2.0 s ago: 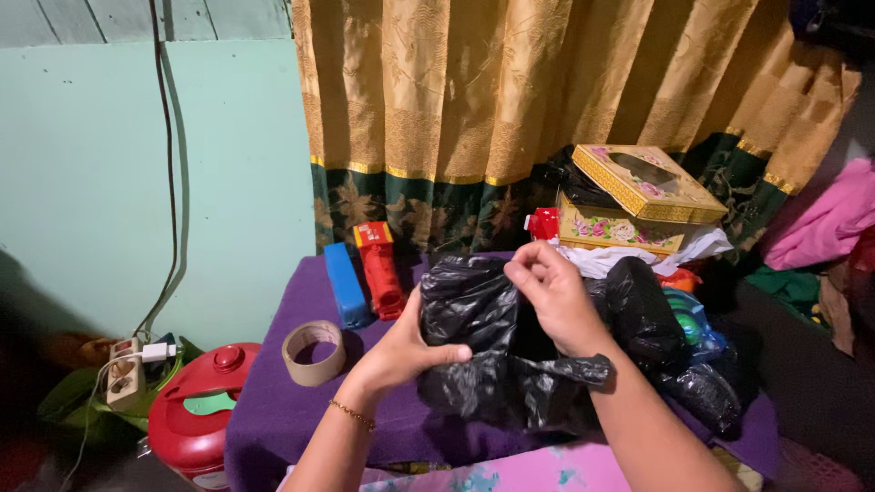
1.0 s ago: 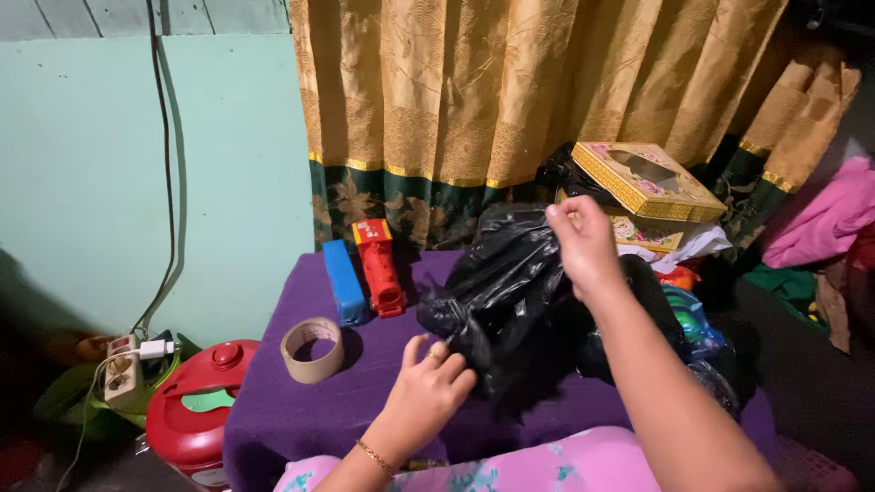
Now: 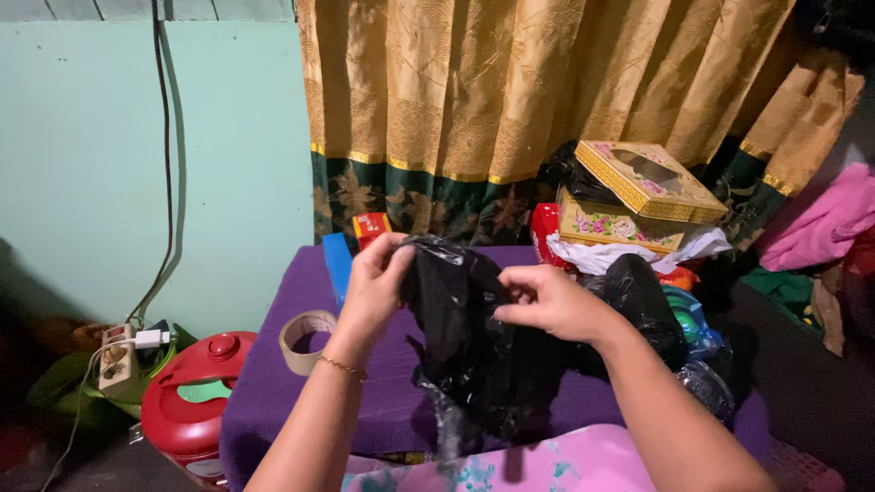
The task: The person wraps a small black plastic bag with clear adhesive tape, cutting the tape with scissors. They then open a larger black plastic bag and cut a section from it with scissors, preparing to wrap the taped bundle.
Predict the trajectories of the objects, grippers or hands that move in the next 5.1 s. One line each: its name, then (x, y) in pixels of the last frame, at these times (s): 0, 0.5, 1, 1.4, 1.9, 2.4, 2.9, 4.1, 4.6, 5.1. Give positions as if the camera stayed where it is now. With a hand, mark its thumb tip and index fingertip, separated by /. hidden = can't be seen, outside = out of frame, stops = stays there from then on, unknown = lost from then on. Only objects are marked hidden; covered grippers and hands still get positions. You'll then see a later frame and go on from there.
large black plastic bag: (465, 335) (501, 342) (501, 360) (492, 374) (493, 367) (489, 360) (490, 372) (477, 363) (439, 364) (453, 293)
left hand: (411, 251)/(416, 251) (413, 285)/(405, 240) (445, 276)/(457, 282) (447, 279)/(459, 284) (439, 315)/(443, 310) (433, 287)/(437, 293) (454, 301)/(460, 292) (405, 322)/(403, 317) (368, 289)/(373, 266) (482, 394)/(480, 320)
right hand: (496, 316)/(501, 306) (522, 262)/(513, 261) (507, 269)/(509, 250) (483, 320)/(481, 290) (518, 274)/(509, 272) (510, 289)/(521, 279) (489, 293)/(500, 275) (525, 282)/(521, 275) (543, 289)/(536, 287) (538, 281)/(535, 281)

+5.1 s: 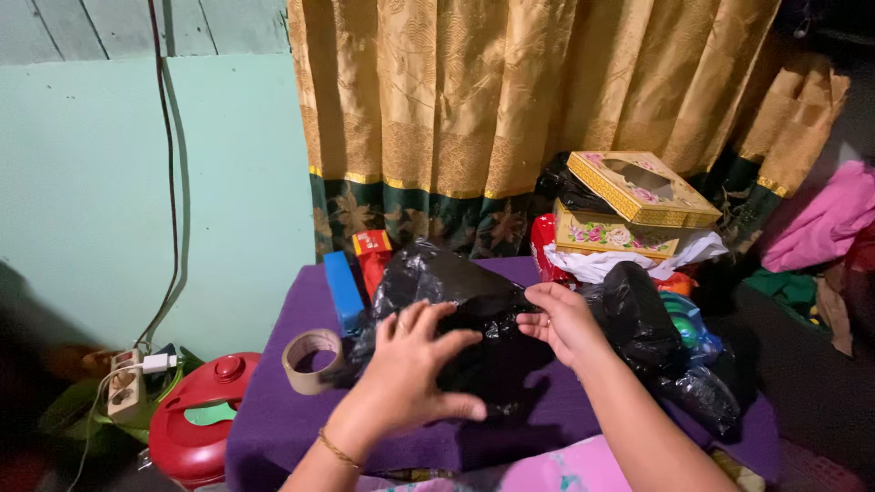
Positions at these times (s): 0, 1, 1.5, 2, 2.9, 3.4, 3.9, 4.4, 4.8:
large black plastic bag: (448, 307) (461, 291) (473, 288) (442, 254) (381, 352) (411, 358) (407, 362) (421, 368) (420, 370)
left hand: (476, 409)/(471, 335) (448, 317)/(424, 277) (388, 277)/(372, 263) (363, 246)/(376, 234) (466, 385)/(455, 344) (468, 377)/(450, 336) (462, 351)/(447, 321) (432, 319)/(419, 295) (416, 308)/(409, 301)
right hand: (532, 293)/(529, 293) (542, 262)/(540, 248) (571, 225)/(566, 212) (540, 204)/(535, 191) (508, 393)/(510, 389) (494, 338)/(494, 334) (469, 311)/(470, 305) (478, 311)/(478, 303) (478, 301)/(477, 303)

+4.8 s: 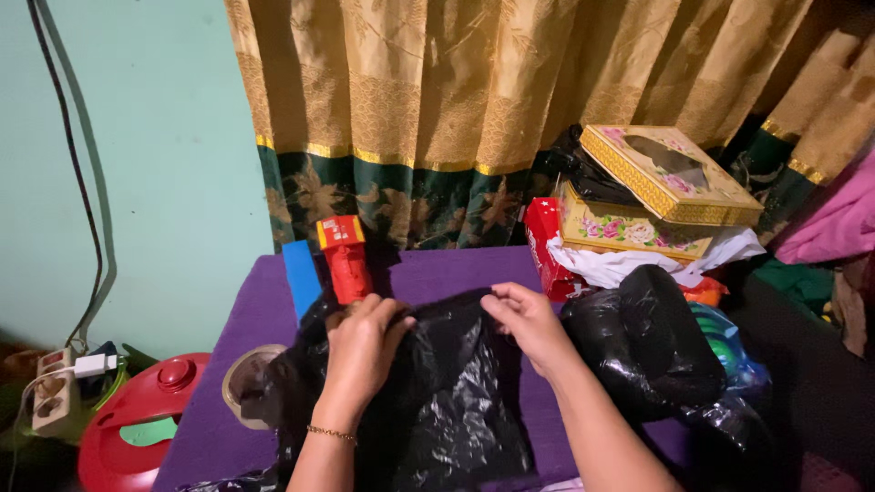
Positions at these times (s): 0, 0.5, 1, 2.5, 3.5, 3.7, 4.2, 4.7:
large black plastic bag: (417, 394) (388, 380) (403, 378) (393, 370) (404, 374) stops
scissors with black and pink handles: (534, 316) (534, 316) (534, 316) hidden (544, 460) (544, 463) (536, 454) (531, 452)
left hand: (411, 320)/(402, 311) (468, 376)/(448, 323) (456, 374)/(432, 329) (503, 439)/(491, 399) (497, 426)/(495, 416) (498, 425)/(497, 415) (499, 428)/(499, 417) (510, 430)/(509, 417)
right hand: (486, 304)/(485, 306) (477, 328)/(478, 336) (481, 354)/(492, 362) (527, 361)/(533, 358) (546, 480)/outside (543, 486)/outside (532, 473)/outside (527, 479)/outside

